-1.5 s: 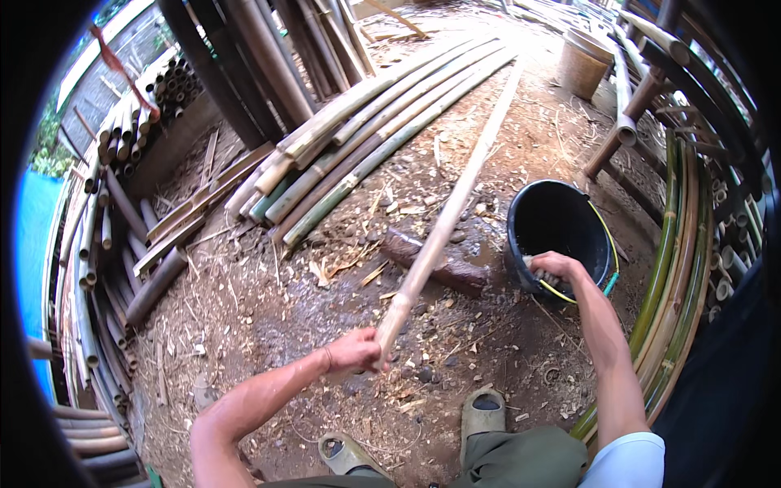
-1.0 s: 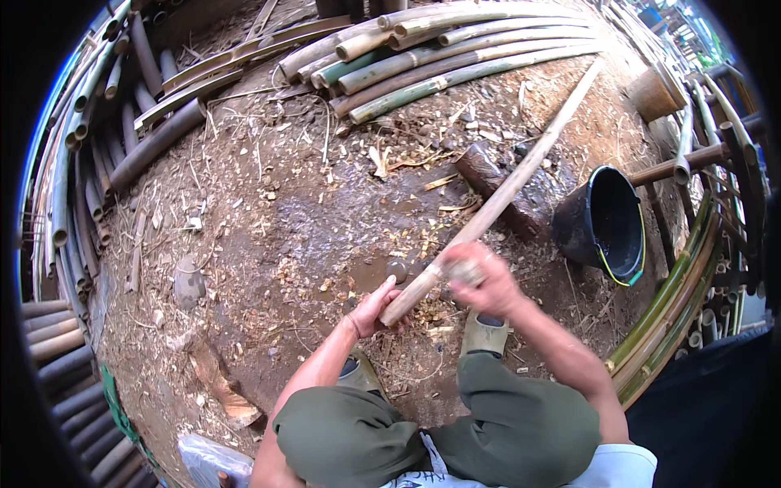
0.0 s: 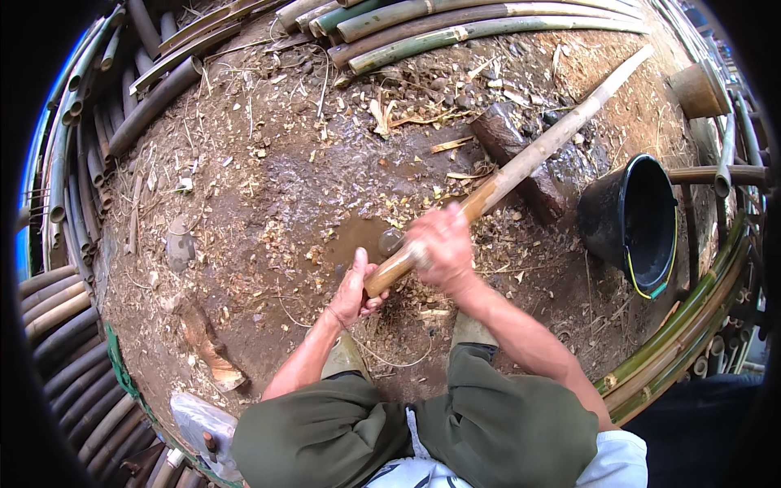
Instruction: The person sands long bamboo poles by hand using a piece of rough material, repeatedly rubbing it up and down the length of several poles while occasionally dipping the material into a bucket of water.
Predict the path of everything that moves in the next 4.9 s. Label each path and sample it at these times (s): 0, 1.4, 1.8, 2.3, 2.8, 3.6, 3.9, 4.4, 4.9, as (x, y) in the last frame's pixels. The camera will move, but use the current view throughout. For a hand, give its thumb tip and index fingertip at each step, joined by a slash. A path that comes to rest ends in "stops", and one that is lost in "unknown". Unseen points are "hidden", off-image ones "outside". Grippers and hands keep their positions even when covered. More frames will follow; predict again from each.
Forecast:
long tan bamboo pole: (519, 168) (557, 150) (539, 161) (545, 151) (473, 213) (471, 216) (485, 200) (492, 203) (492, 204)
pale rough scrubbing rag: (419, 253) (527, 173) (503, 194) (513, 176) (492, 194) (494, 182) (430, 255) (389, 296) (385, 305)
left hand: (359, 250)/(391, 276) (401, 267)/(422, 287) (394, 268)/(414, 288) (394, 268)/(414, 283) (329, 357)/(322, 323) (351, 344)/(349, 326) (351, 350)/(340, 328) (357, 337)/(340, 330) (352, 335)/(345, 334)
right hand: (412, 247)/(412, 234) (512, 165)/(519, 163) (488, 186)/(494, 182) (496, 171)/(504, 168) (478, 187)/(485, 183) (486, 176)/(489, 176) (423, 253)/(425, 241) (388, 294)/(387, 280) (383, 295)/(384, 288)

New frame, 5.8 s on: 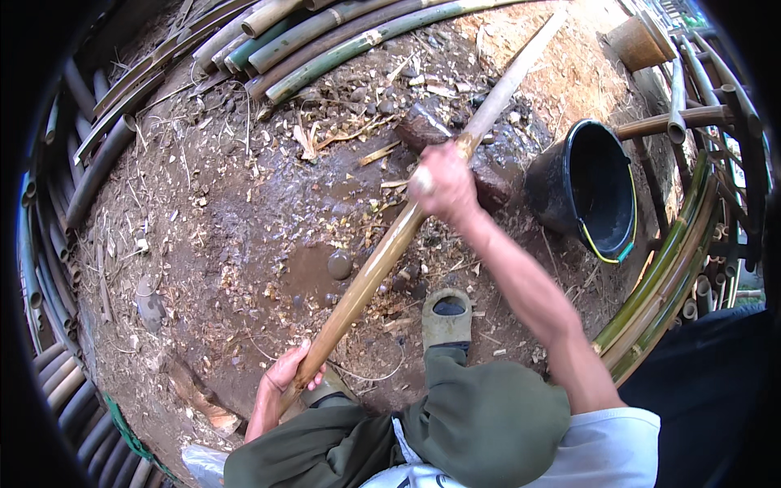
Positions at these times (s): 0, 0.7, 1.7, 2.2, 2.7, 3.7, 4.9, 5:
long tan bamboo pole: (411, 220) (326, 274) (387, 202) (367, 238) (316, 282) (336, 270) (343, 270) (366, 250)
pale rough scrubbing rag: (422, 181) (477, 126) (563, 138) (282, 332) (327, 271) (401, 191) (370, 230) (303, 297)
left hand: (304, 336)/(323, 364) (235, 378)/(215, 362) (261, 342)/(250, 328) (275, 335)/(263, 323) (280, 335)/(259, 311) (275, 337)/(267, 324) stops
right hand: (412, 180)/(423, 170) (460, 136)/(460, 128) (555, 127)/(548, 119) (288, 326)/(268, 317) (326, 275)/(321, 253) (384, 193)/(397, 183) (361, 231)/(367, 215) (315, 286)/(307, 272)

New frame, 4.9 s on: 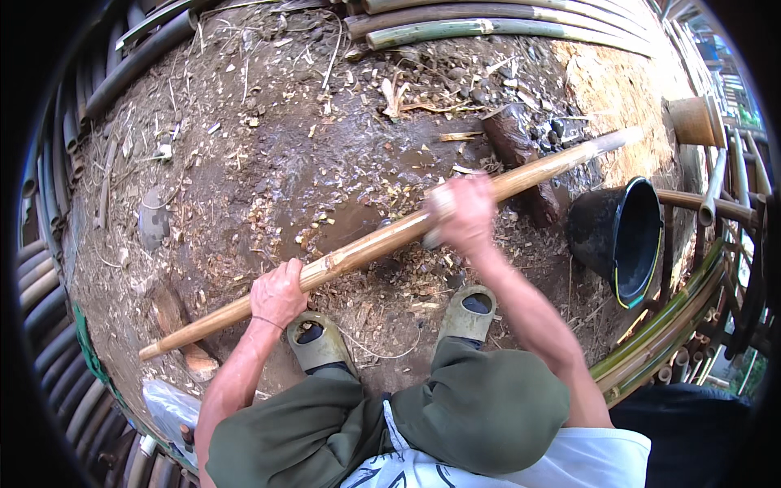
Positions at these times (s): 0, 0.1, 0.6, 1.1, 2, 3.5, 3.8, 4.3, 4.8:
long tan bamboo pole: (390, 238) (421, 225) (398, 229) (401, 235) (388, 237) (410, 222) (430, 213) (405, 210) (407, 225)
pale rough scrubbing rag: (438, 207) (348, 254) (490, 178) (564, 162) (293, 282) (546, 152) (648, 192) (585, 242) (507, 173)
left hand: (301, 286)/(295, 271) (298, 282)/(295, 270) (311, 292)/(298, 270) (282, 299)/(275, 284) (297, 313)/(290, 299) (252, 338)/(248, 309) (306, 312)/(291, 265) (310, 302)/(297, 266) (311, 288)/(301, 269)
right hand: (429, 205)/(440, 192) (364, 245)/(362, 229) (470, 179)/(484, 171) (534, 162)/(540, 153) (317, 276)/(308, 261) (539, 144)/(541, 144) (651, 171)/(660, 174) (590, 228)/(585, 211) (494, 170)/(500, 165)

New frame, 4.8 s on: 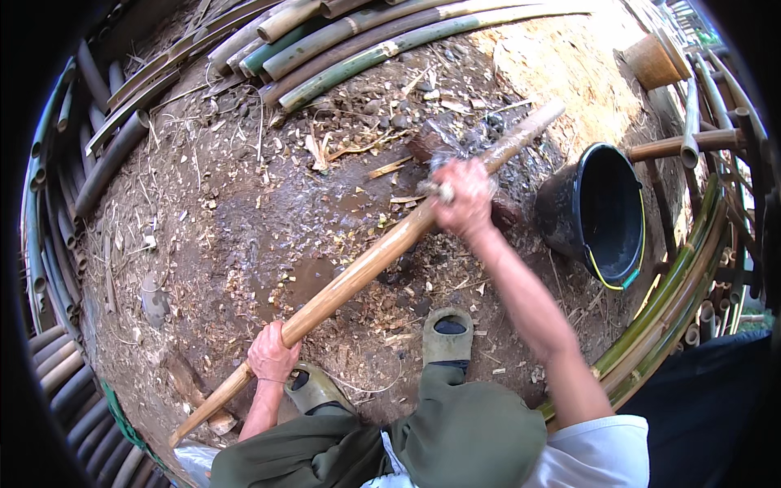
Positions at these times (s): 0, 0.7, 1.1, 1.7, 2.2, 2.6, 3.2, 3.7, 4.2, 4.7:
long tan bamboo pole: (369, 265) (391, 252) (364, 262) (365, 258) (358, 261) (381, 278) (335, 291) (334, 298) (333, 299) (325, 302)
pale rough scrubbing rag: (441, 192) (333, 310) (453, 175) (480, 153) (587, 203) (569, 237) (464, 183) (487, 167) (440, 201) (356, 265)
left hand: (294, 340)/(279, 325) (303, 351)/(288, 315) (307, 337)/(299, 321) (306, 323)/(291, 299) (248, 383)/(234, 351) (306, 356)/(301, 319) (300, 333)/(285, 318) (305, 342)/(298, 326) (304, 334)/(295, 305) (297, 349)/(295, 336)
right hand: (426, 192)/(433, 185) (335, 293)/(331, 286) (438, 177)/(441, 175) (470, 142)/(477, 141) (593, 179)/(597, 178) (557, 219)/(544, 216) (441, 183)/(444, 178) (465, 166)/(464, 165) (429, 199)/(428, 192) (361, 259)/(357, 248)

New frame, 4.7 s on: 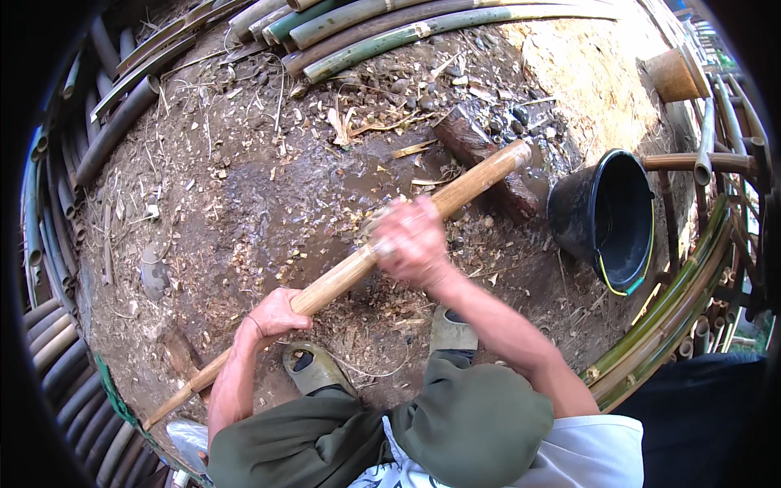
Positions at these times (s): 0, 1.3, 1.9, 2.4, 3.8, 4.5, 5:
long tan bamboo pole: (342, 277) (351, 275) (342, 274) (337, 271) (324, 272) (334, 265) (332, 267)
pale rough scrubbing rag: (382, 242) (460, 182) (410, 210) (491, 153) (448, 190) (435, 190) (466, 172)
left hand: (308, 325)/(307, 311) (316, 315)/(304, 293) (319, 311)/(299, 289) (320, 302)/(302, 282) (319, 296)/(297, 279) (310, 304)/(299, 287) (312, 296)/(297, 273)
right hand: (388, 236)/(384, 224) (450, 192)/(442, 181) (414, 209)/(407, 200) (487, 160)/(482, 149) (439, 193)/(443, 181) (422, 197)/(423, 185) (456, 177)/(452, 166)

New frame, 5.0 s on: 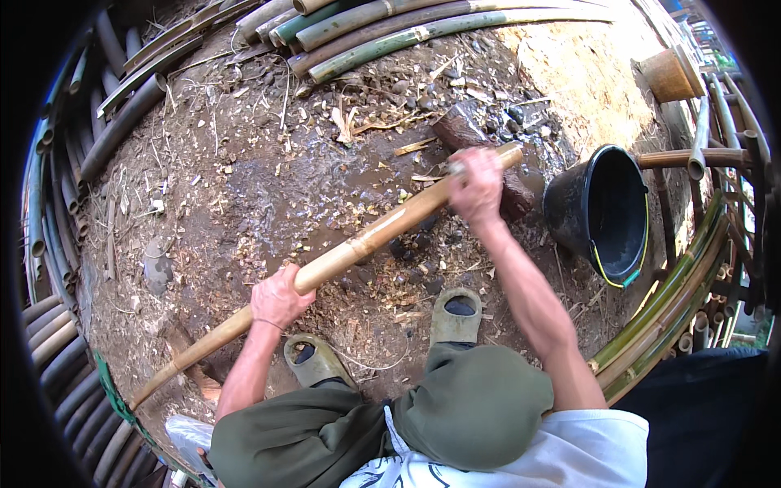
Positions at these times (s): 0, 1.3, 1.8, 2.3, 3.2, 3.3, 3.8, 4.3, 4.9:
long tan bamboo pole: (330, 265) (306, 261) (317, 250) (347, 112) (652, 291) (668, 263) (655, 309) (630, 337) (622, 336)
pale rough scrubbing rag: (456, 170) (323, 254) (496, 141) (533, 165) (599, 220) stops
left hand: (311, 293)/(296, 271) (291, 288)/(274, 277) (287, 287)/(276, 265) (234, 193)/(232, 151) (659, 270)/(666, 269) (628, 317)/(636, 320) (657, 332)/(687, 336) (509, 150)/(530, 132) (310, 140)/(310, 122)
right hand: (448, 174)/(443, 163) (337, 246)/(337, 225) (503, 142)/(505, 135) (630, 167)/(655, 149) (523, 485)/(543, 446) (529, 473)/(560, 432) (528, 465)/(535, 442) (503, 440)/(517, 436) (540, 392)/(563, 397)

